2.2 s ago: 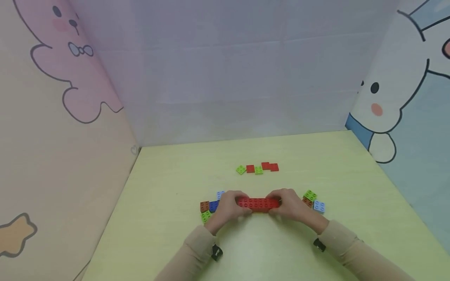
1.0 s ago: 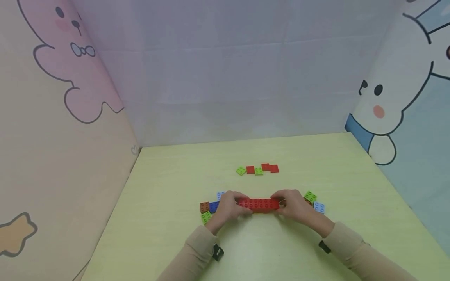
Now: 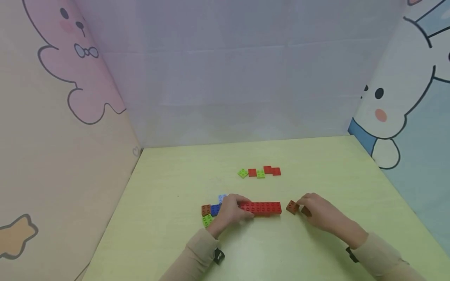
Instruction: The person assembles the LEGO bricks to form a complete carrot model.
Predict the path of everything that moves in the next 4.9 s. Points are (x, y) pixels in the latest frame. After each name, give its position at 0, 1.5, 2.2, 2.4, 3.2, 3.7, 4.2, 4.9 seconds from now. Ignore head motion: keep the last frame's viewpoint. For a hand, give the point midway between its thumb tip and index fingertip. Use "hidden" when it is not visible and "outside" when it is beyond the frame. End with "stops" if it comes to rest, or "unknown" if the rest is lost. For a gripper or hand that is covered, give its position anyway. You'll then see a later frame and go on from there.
brown square brick: (292, 207) (291, 201) (282, 202) (280, 203) (277, 204) stops
right hand: (300, 210) (286, 203) (279, 203) (276, 204) (272, 205) stops

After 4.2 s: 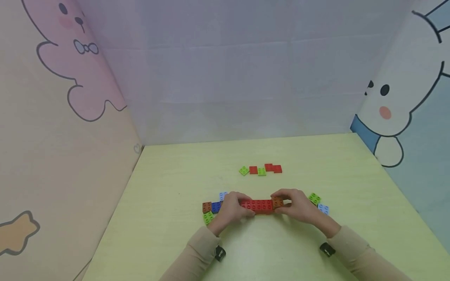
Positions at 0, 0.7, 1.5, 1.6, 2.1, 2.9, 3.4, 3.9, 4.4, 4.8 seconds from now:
light blue square brick: (223, 195) (223, 195) (223, 195) (223, 195) (223, 195) (223, 195) (224, 196) (224, 196) (228, 194) (236, 197)
left hand: (253, 207) (253, 207) (253, 207) (253, 208) (247, 205) (227, 193) (223, 194) (226, 196) (231, 194) (240, 198)

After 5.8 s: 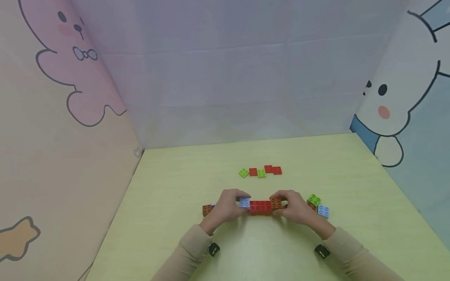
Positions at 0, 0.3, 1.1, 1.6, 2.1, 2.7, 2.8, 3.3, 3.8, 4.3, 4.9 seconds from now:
left hand: (248, 204) (248, 205) (249, 206) (249, 206) (249, 207) (247, 206) (243, 205) (220, 201) (217, 211) (215, 212) (211, 205)

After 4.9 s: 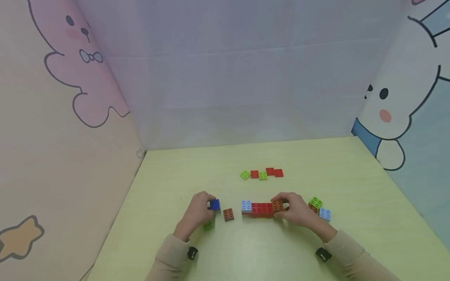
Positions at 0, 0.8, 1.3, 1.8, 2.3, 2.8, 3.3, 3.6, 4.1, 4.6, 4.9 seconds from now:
dark blue square brick: (214, 205) (236, 197) (247, 199) (255, 202) (257, 205) stops
left hand: (213, 206) (236, 197) (248, 200) (255, 203) (256, 207) stops

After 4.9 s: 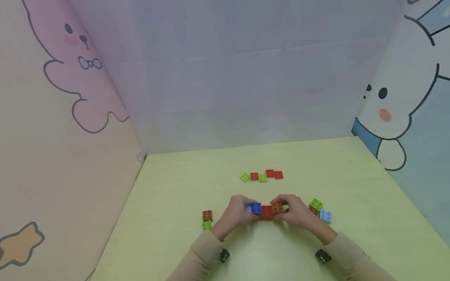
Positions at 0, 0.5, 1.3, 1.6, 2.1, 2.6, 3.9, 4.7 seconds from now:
lime green square brick: (316, 205) (316, 205) (316, 205) (316, 205) (316, 205) hidden (316, 203) (296, 192)
right hand: (271, 210) (271, 211) (271, 211) (271, 211) (274, 211) (295, 197) (311, 203) (292, 191)

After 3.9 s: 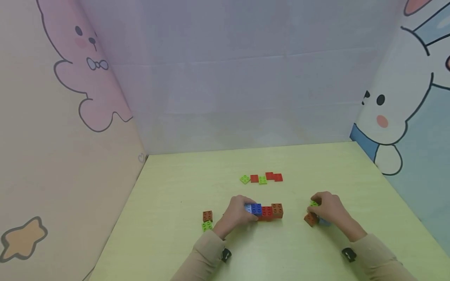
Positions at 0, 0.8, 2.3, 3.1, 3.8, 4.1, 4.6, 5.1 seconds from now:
lime green square brick: (314, 205) (295, 193) (267, 203) (267, 208) stops
right hand: (310, 205) (291, 192) (260, 205) (260, 211) stops

